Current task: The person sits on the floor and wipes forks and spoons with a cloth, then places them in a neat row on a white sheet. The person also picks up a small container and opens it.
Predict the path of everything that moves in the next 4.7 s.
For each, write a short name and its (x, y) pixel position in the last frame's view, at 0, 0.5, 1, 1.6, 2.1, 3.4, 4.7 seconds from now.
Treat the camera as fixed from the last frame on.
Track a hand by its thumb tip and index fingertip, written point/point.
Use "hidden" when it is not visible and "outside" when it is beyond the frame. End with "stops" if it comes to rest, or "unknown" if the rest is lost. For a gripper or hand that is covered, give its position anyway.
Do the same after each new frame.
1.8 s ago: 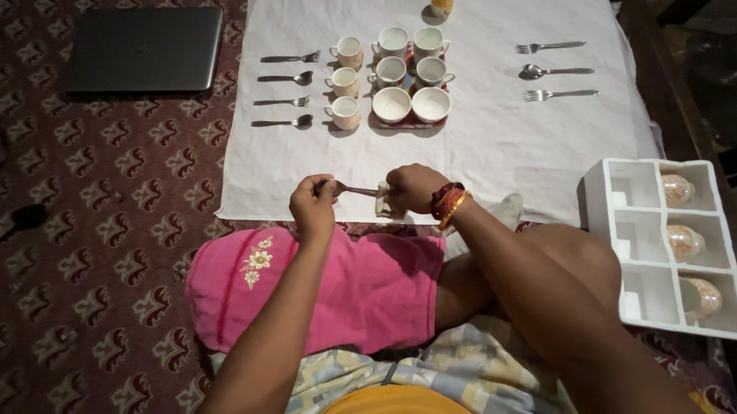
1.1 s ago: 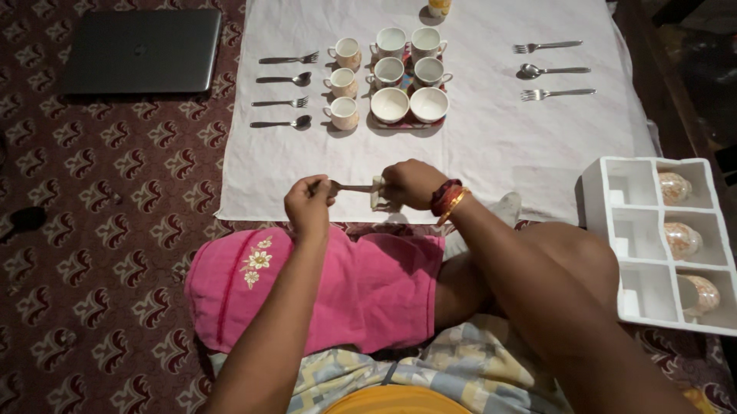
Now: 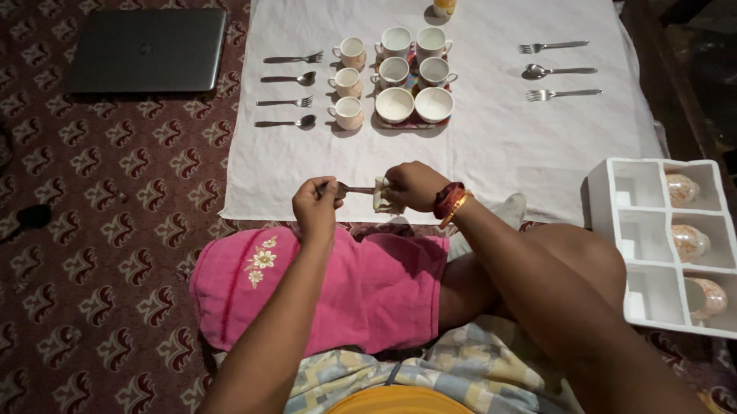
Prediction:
steel spoon: (363, 190) (359, 191) (368, 184) (356, 169) (343, 163) (385, 173) (370, 173)
small folded pale cloth: (383, 195) (373, 198) (390, 166) (388, 152) (378, 160) (383, 174) (447, 124)
left hand: (335, 181)/(334, 179) (336, 180)/(335, 178) (352, 191)/(353, 189) (344, 183)/(347, 184) (338, 181)/(339, 182) (369, 197)/(371, 195) (358, 190)/(359, 190)
right hand: (386, 193)/(397, 191) (375, 196)/(387, 193) (392, 162)/(398, 162) (396, 144)/(390, 148) (383, 161)/(374, 159) (384, 169)/(377, 167) (452, 120)/(445, 123)

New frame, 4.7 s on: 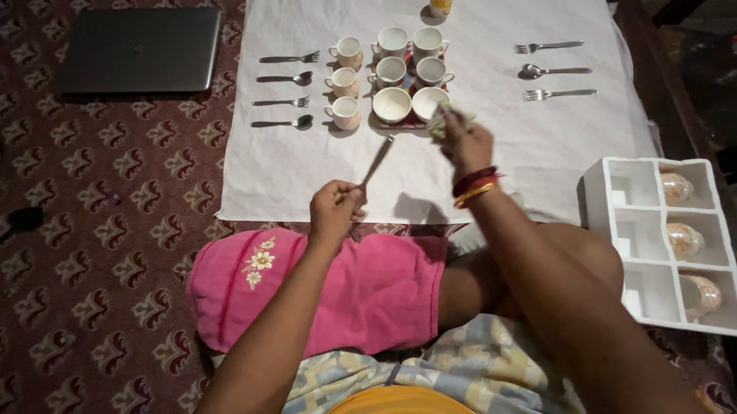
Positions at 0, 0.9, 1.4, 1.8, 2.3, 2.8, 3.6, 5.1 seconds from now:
steel spoon: (370, 174) (383, 178) (467, 94) (576, 88) (576, 113) (571, 113) (572, 112) (569, 119)
small folded pale cloth: (446, 123) (371, 215) (378, 211) (378, 216) (382, 216) (383, 217) (383, 217) (394, 242)
left hand: (357, 191)/(359, 191) (369, 195)/(370, 193) (376, 201)/(373, 199) (377, 202)/(376, 200) (380, 203)/(378, 201) (378, 204)/(377, 202) (380, 206)/(378, 205) (390, 237)/(389, 229)
right hand: (450, 119)/(444, 122) (379, 191)/(375, 184) (453, 104)/(451, 99) (564, 85)/(561, 89) (569, 120)/(558, 123) (549, 123)/(560, 119) (543, 129)/(550, 120) (448, 17)/outside

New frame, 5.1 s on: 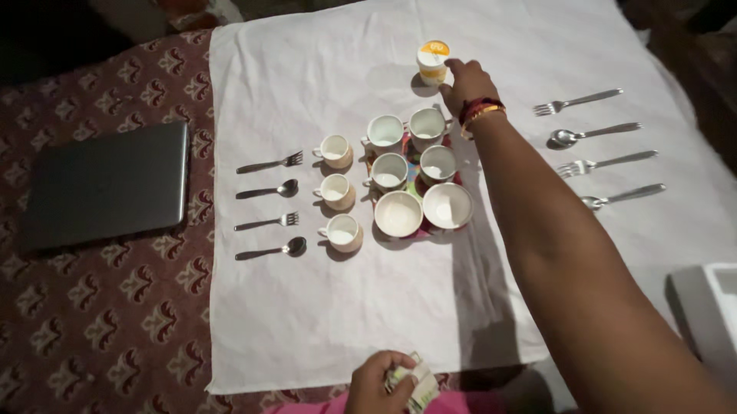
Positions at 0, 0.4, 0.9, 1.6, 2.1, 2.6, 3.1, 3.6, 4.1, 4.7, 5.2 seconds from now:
small folded pale cloth: (417, 383) (410, 385) (406, 364) (395, 374) (386, 373) (379, 317) (408, 321) (438, 325) (419, 334) (411, 350) (421, 342)
small yellow and white lidded container: (433, 62) (431, 64) (443, 63) (437, 346) (428, 342) (419, 335) (403, 336) (409, 355) (397, 336) (405, 363) (399, 359)
left hand: (411, 376)/(407, 363) (411, 385)/(406, 378) (398, 359)/(400, 351) (391, 374)/(392, 358) (387, 382)/(390, 356) (412, 358)/(383, 299) (426, 366)/(397, 312) (413, 387)/(416, 319) (416, 360)/(389, 308) (427, 389)/(412, 330) (425, 386)/(409, 325)
right hand: (441, 89)/(448, 63) (433, 79)/(442, 63) (446, 91)/(464, 75) (449, 361)/(459, 341) (442, 354)/(449, 332) (436, 355)/(444, 331) (437, 353)/(434, 324) (429, 328)/(418, 311) (433, 344)/(421, 323) (419, 362)/(408, 342) (426, 353)/(430, 341)

